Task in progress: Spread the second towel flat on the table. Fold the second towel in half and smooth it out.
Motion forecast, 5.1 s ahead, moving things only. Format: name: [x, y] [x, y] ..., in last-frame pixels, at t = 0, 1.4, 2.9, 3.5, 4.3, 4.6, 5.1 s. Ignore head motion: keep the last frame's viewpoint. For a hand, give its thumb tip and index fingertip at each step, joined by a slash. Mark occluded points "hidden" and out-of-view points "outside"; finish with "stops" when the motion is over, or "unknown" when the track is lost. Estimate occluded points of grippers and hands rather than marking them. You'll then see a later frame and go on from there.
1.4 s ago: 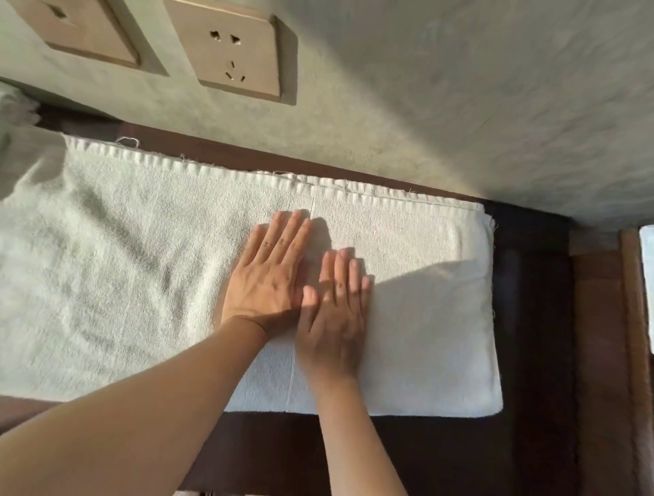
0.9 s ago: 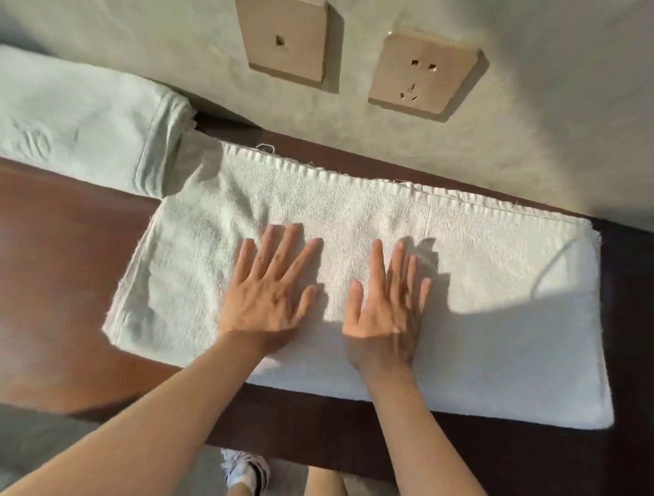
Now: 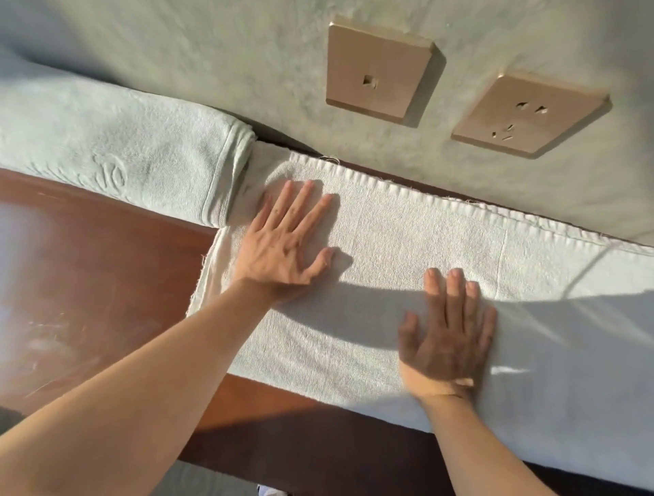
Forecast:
white terry towel with frayed edges: [409, 307] [429, 355] [517, 379] [498, 385] [348, 334] [334, 326] [334, 332]
left hand: [331, 246]/[324, 194] [440, 362]/[446, 308] outside [547, 273]/[526, 265] [285, 226]/[263, 204] [253, 294]/[239, 268] [242, 323]/[227, 324]
right hand: [415, 307]/[439, 272] [483, 332]/[506, 294] outside [471, 396]/[488, 392] [225, 330]/[243, 320] [316, 260]/[313, 235] [287, 210]/[271, 198]

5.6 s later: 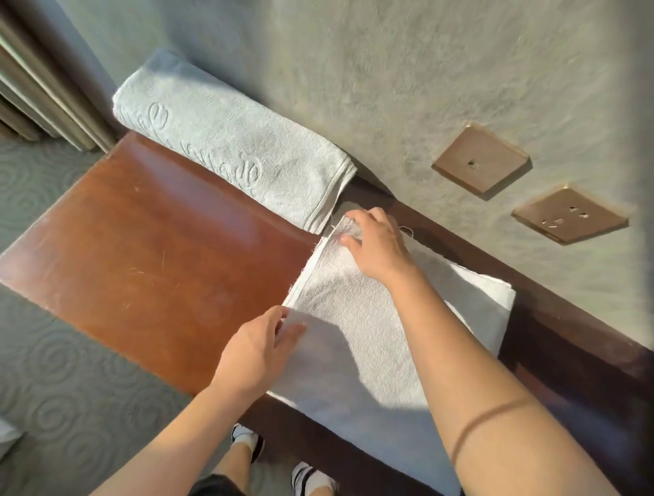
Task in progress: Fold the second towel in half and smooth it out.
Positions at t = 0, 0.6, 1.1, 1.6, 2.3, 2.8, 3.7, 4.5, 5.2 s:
white terry towel with frayed edges: [383, 343] [390, 345] [385, 340] [383, 337] [416, 357] [427, 352] [430, 352] [434, 348] [435, 347]
left hand: [304, 321]/[290, 325] [305, 366]/[278, 365] [292, 346]/[275, 357] [366, 361]/[338, 321] [406, 381]/[406, 334] [414, 373]/[413, 322] [411, 367]/[412, 318] [423, 281]/[434, 247] [393, 393]/[408, 347]
right hand: [344, 236]/[348, 213] [337, 240]/[344, 223] [347, 220]/[359, 203] [381, 290]/[380, 258] [431, 355]/[445, 319] [461, 320]/[474, 286] [451, 403]/[474, 373] [445, 398]/[473, 369] [449, 396]/[475, 368]

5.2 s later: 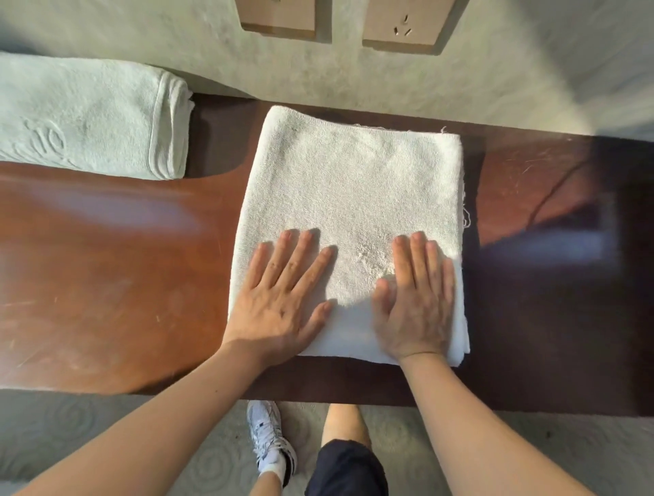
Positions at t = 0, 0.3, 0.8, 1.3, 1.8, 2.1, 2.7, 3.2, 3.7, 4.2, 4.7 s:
white terry towel with frayed edges: [353, 235] [348, 232] [357, 215] [373, 156] [374, 165] [373, 165] [364, 164] [367, 165] [367, 170] [297, 163] outside
left hand: [325, 300]/[322, 248] [310, 355]/[321, 310] [310, 287]/[327, 273] [275, 62]/[285, 103] [283, 133]/[266, 144] [284, 140]/[257, 116] [372, 149]/[370, 111] [362, 151]/[359, 113] [280, 117]/[239, 130] [147, 54]/[183, 136] outside
right hand: [386, 278]/[404, 238] [378, 278]/[401, 239] [411, 317]/[416, 295] [433, 115]/[453, 134] [450, 101]/[460, 98] [372, 157]/[377, 117] [387, 153]/[379, 124] [388, 149]/[393, 112] [455, 138]/[479, 133] [409, 106]/[389, 145] outside/[123, 43]

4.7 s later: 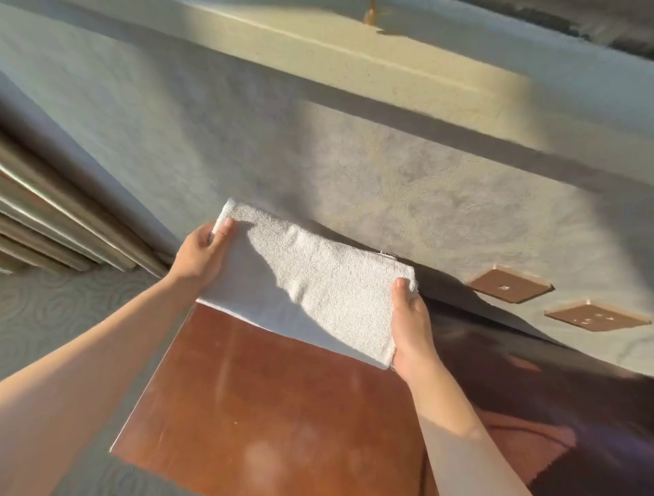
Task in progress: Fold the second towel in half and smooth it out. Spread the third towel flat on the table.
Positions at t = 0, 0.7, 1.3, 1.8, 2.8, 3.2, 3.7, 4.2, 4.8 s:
left hand: [233, 218]/[220, 249] [248, 230]/[234, 240] [273, 249]/[277, 230] [278, 264]/[277, 238] [378, 316]/[374, 272] outside unknown
right hand: [399, 276]/[392, 282] [379, 273]/[388, 290] [378, 276]/[396, 269] [345, 289]/[367, 264] [460, 364]/[481, 331] outside unknown

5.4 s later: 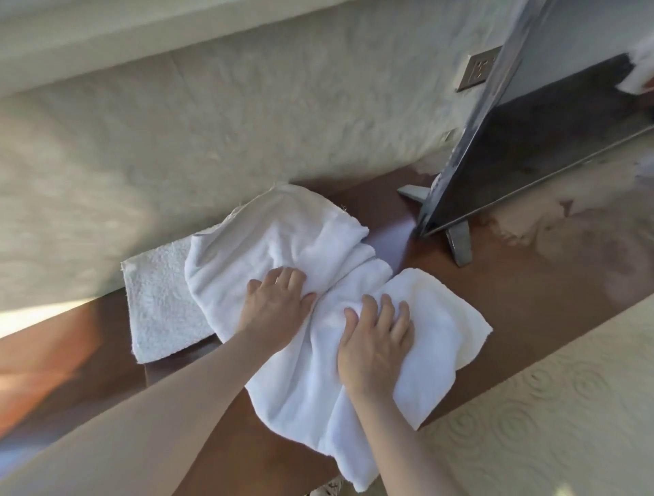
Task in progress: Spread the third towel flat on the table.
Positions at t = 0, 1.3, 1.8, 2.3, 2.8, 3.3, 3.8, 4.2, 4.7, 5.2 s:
soft white hemmed towel: [327, 322] outside outside outside outside outside outside outside outside outside
left hand: [310, 295]/[296, 282] outside outside outside outside outside outside outside outside outside
right hand: [353, 311]/[367, 307] outside outside outside outside outside outside outside outside outside

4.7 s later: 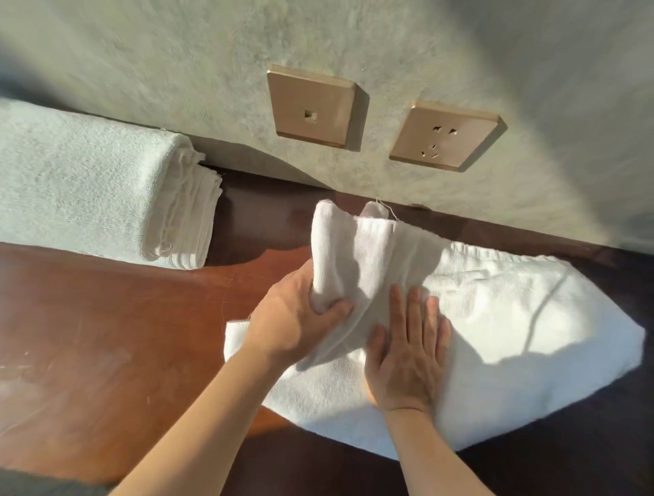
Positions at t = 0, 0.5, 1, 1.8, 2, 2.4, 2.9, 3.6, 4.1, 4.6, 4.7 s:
soft white hemmed towel: [429, 332] [436, 329] [418, 323] [401, 324] [397, 324] [395, 328] [387, 325] [398, 328] [405, 320] stops
left hand: [352, 294]/[332, 280] [334, 309]/[334, 277] [267, 243]/[252, 209] [223, 334]/[199, 309] [209, 358]/[207, 341] [233, 359]/[223, 359] [209, 379]/[188, 373] [262, 230]/[239, 262] [261, 220]/[231, 221] [249, 229]/[230, 212] [256, 245]/[224, 227]

